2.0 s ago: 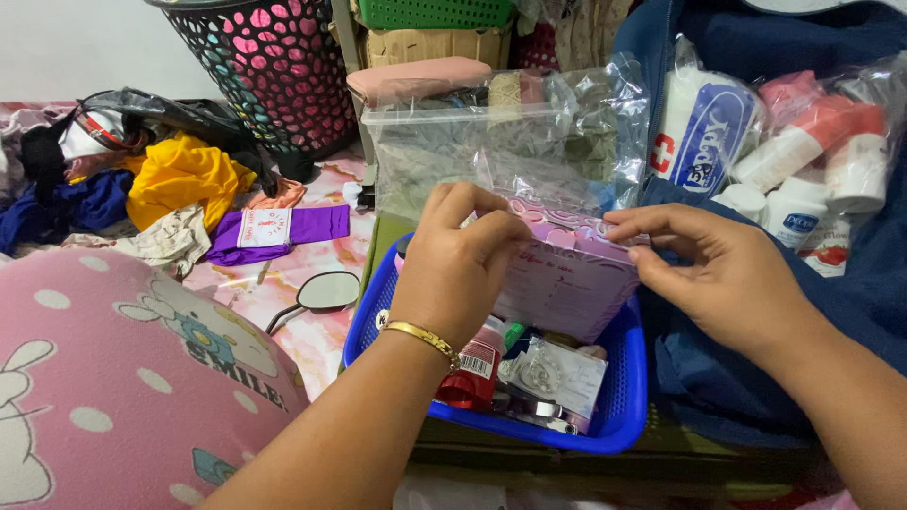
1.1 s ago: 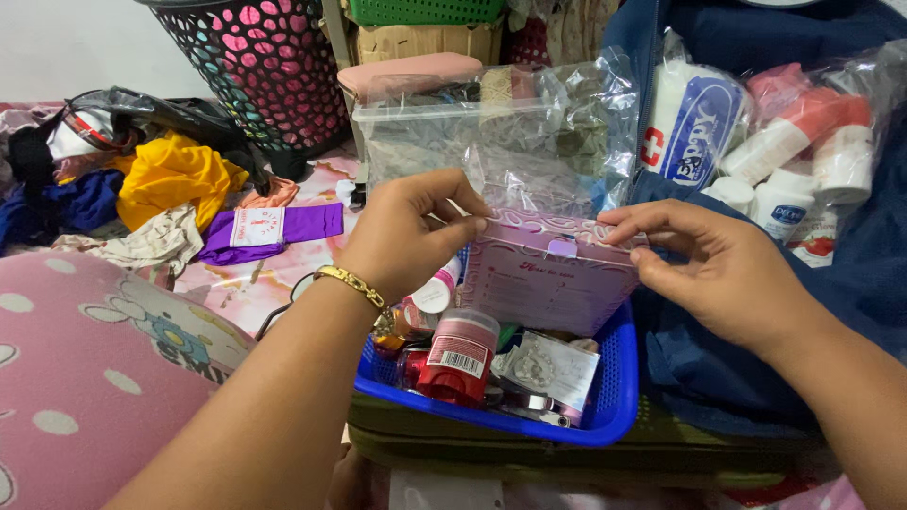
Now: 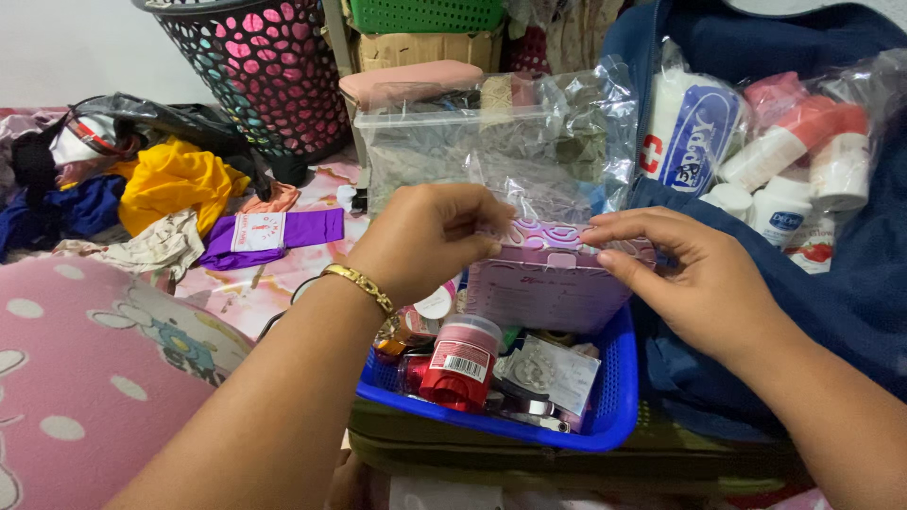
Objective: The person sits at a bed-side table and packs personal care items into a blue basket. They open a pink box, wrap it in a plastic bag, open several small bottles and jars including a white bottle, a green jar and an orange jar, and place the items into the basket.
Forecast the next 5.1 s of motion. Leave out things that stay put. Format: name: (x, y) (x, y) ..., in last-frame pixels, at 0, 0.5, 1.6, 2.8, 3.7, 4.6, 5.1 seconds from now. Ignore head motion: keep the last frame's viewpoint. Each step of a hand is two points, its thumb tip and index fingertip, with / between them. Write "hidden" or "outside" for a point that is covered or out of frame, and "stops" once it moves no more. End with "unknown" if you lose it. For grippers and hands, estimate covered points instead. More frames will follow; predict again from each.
pink holographic box: (550, 276) (550, 272) (567, 270) (565, 276) (579, 269) stops
left hand: (494, 246)/(498, 232) (494, 245)/(497, 217) (533, 269)/(547, 242) (567, 286)/(558, 260) (560, 265)/(546, 256) (562, 281)/(556, 263) (562, 277)/(551, 269)
right hand: (604, 264)/(589, 242) (610, 255)/(610, 246) (574, 274)/(585, 241) (587, 292)/(588, 274) (584, 289)/(611, 220) (577, 275)/(585, 261) (592, 291)/(588, 274)

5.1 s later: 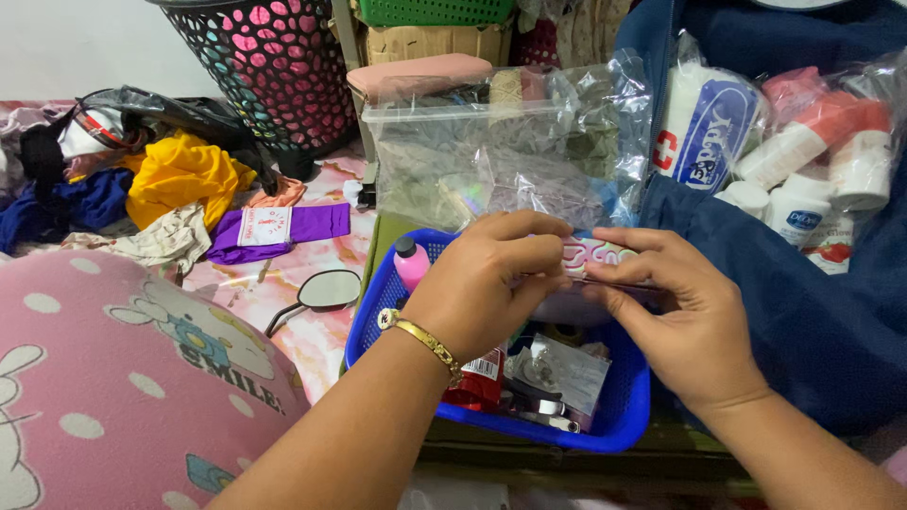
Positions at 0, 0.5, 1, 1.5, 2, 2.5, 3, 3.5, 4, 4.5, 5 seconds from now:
pink holographic box: (578, 272) (576, 272) (570, 262) (567, 255) (550, 240) (592, 315) (521, 203) (485, 170) (468, 198) (447, 186) (377, 188)
clear plastic bag: (510, 149) (510, 149) (510, 149) (510, 149) (510, 149) (510, 149) (510, 149) (510, 149) (510, 149) (576, 89) (572, 166)
left hand: (567, 279)/(556, 271) (558, 289)/(543, 266) (528, 276)/(522, 249) (521, 267)/(518, 236) (524, 290)/(521, 231) (544, 321)/(574, 287) (502, 215)/(473, 201) (408, 203)/(439, 192) (392, 216)/(414, 210) (368, 202)/(400, 188) (327, 228)/(346, 216)
right hand: (597, 293)/(594, 275) (595, 290)/(611, 255) (609, 281)/(627, 264) (611, 275)/(631, 271) (584, 259)/(598, 248) (620, 353)/(621, 320) (616, 144)/(609, 147) (598, 141)/(601, 68) (635, 145)/(624, 81) (654, 161)/(685, 72) (621, 312)/(634, 242)

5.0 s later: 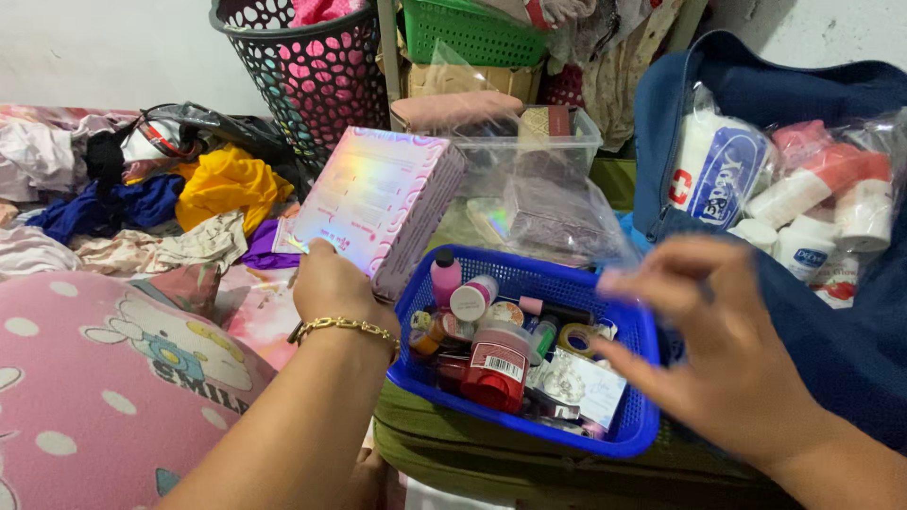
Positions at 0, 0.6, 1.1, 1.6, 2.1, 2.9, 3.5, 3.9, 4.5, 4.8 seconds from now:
pink holographic box: (376, 205) (312, 182) (469, 211) (567, 298) (564, 323) (455, 232) (442, 201) (482, 214) (480, 216) (536, 228)
pink holographic box: (556, 215) (556, 215) (556, 215) (556, 215) (556, 215) (556, 215) (556, 215) (556, 215) (582, 296) (613, 301)
clear plastic bag: (546, 213) (534, 325) (540, 338) (547, 383) (572, 250) (507, 291) (452, 296) (480, 327) (447, 318) (478, 289)
left hand: (323, 243)/(344, 232) (264, 219)/(279, 197) (388, 217)/(410, 206) (487, 252)/(519, 267) (497, 264)/(514, 270) (435, 237)/(428, 252) (401, 206)/(425, 220) (442, 218)/(452, 216) (428, 214)/(434, 227) (500, 236)/(503, 249)
right hand: (608, 350)/(622, 283) (630, 427)/(619, 419) (586, 397)/(558, 350) (616, 329)/(600, 285) (654, 289)/(623, 227) (600, 327)/(529, 266) (591, 392)/(533, 324) (639, 252)/(613, 276) (598, 336)/(589, 333) (619, 320)/(593, 328)

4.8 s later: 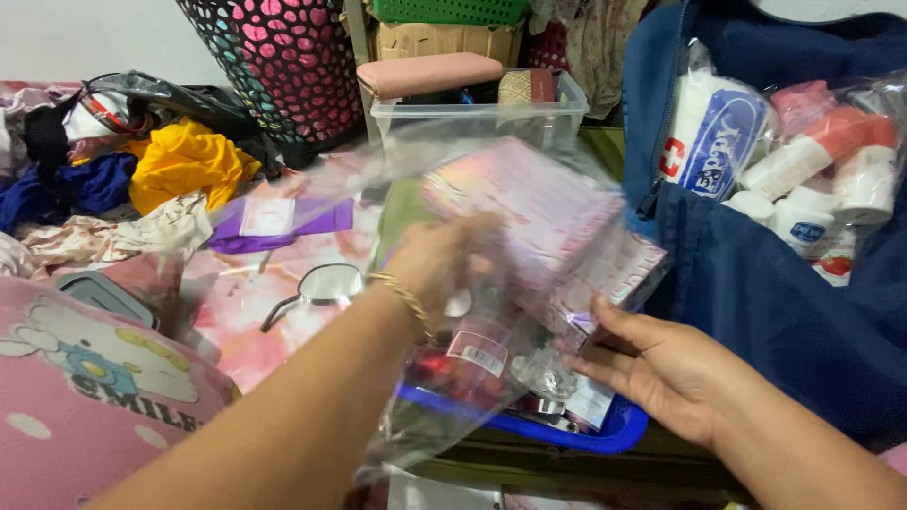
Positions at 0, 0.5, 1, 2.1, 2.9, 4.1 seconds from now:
pink holographic box: (522, 210) (524, 222) (506, 216) (623, 271) (573, 243) (578, 236)
pink holographic box: (602, 288) (570, 305) (559, 301) (650, 359) (578, 332) (597, 317)
clear plastic bag: (461, 276) (453, 270) (478, 266) (523, 292) (468, 257) (462, 271)
left hand: (484, 219)/(487, 232) (497, 232)/(505, 242) (504, 237)/(507, 248) (557, 271)/(533, 245) (513, 251)/(493, 257) (544, 260)/(487, 206)
right hand: (608, 304)/(581, 313) (550, 271)/(558, 191) (525, 202)/(528, 194) (652, 218)/(629, 233) (630, 349)/(648, 229) (610, 313)/(591, 216)

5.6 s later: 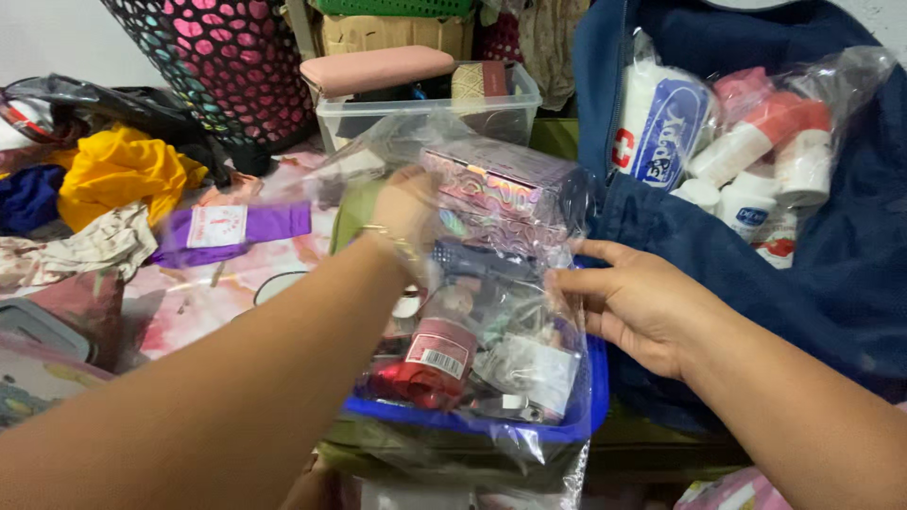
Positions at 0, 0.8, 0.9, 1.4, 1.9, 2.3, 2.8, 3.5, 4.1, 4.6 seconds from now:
pink holographic box: (503, 177) (514, 187) (516, 190) (470, 167) (496, 177) (492, 167) (524, 188) (524, 188) (535, 191) (550, 183)
pink holographic box: (499, 224) (511, 240) (512, 241) (486, 235) (501, 239) (498, 233) (519, 235) (519, 235) (506, 241) (546, 235)
clear plastic bag: (453, 276) (507, 281) (505, 285) (468, 288) (478, 290) (479, 279) (507, 249) (522, 261) (526, 292) (536, 285)
left hand: (448, 167)/(434, 169) (460, 218)/(440, 189) (457, 189)/(446, 196) (437, 180)/(426, 198) (456, 211)/(468, 185) (479, 193)/(479, 186) (448, 245)/(439, 161) (404, 172)/(360, 170) (394, 223)/(388, 249) (422, 211)/(414, 229)
right hand: (566, 277)/(571, 253) (600, 195)/(567, 210) (599, 188)/(564, 213) (529, 188)/(529, 187) (546, 187)/(559, 164) (478, 191)/(482, 159) (412, 419)/(376, 389) (478, 303)/(511, 249) (549, 214)/(551, 240) (524, 221)/(517, 230)

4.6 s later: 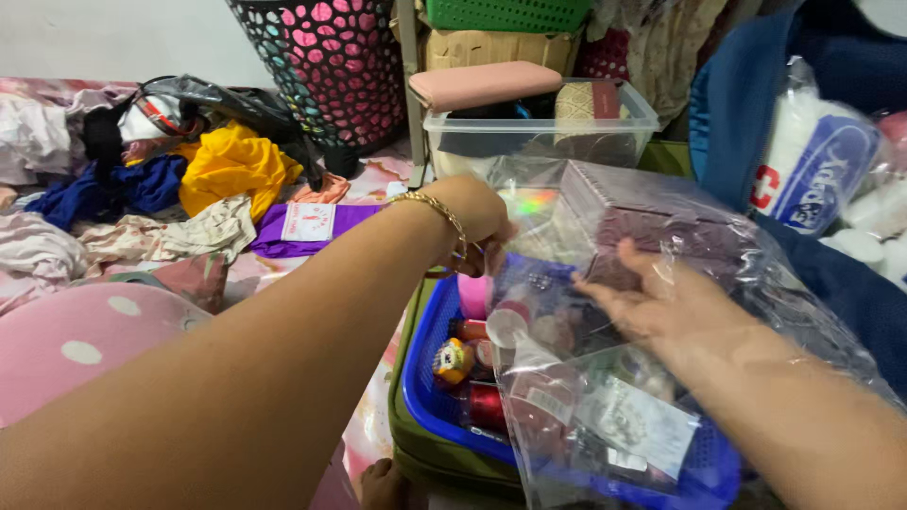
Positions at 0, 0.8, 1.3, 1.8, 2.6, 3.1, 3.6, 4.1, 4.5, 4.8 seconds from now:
pink holographic box: (655, 210) (597, 194) (619, 181) (608, 186) (633, 191) stops
pink holographic box: (645, 265) (576, 244) (601, 241) (576, 238) (621, 243) stops
clear plastic bag: (631, 319) (646, 293) (634, 280) (622, 283) (632, 291) (680, 292) (686, 259) (702, 273) stops
red deodorant stick with barcode: (541, 404) (541, 404) (541, 404) (541, 404) (541, 404) (541, 404) (541, 404) (541, 404) (541, 404) (567, 408)
left hand: (513, 229)/(504, 247) (493, 235)/(480, 253) (491, 203)/(478, 241) (505, 235)/(492, 252) (483, 228)/(480, 244) (541, 229)/(504, 316) (540, 142)/(567, 162) (537, 263)/(537, 269) (522, 296)/(484, 287) (553, 300)/(517, 313)
right hand: (619, 248)/(607, 255) (564, 282)/(578, 182) (606, 258)/(609, 183) (589, 265)/(575, 227) (640, 314)/(576, 252) (606, 504)/(588, 389) (629, 479)/(608, 413) (605, 400)/(598, 331) (531, 412)/(558, 315) (550, 407)/(588, 343)

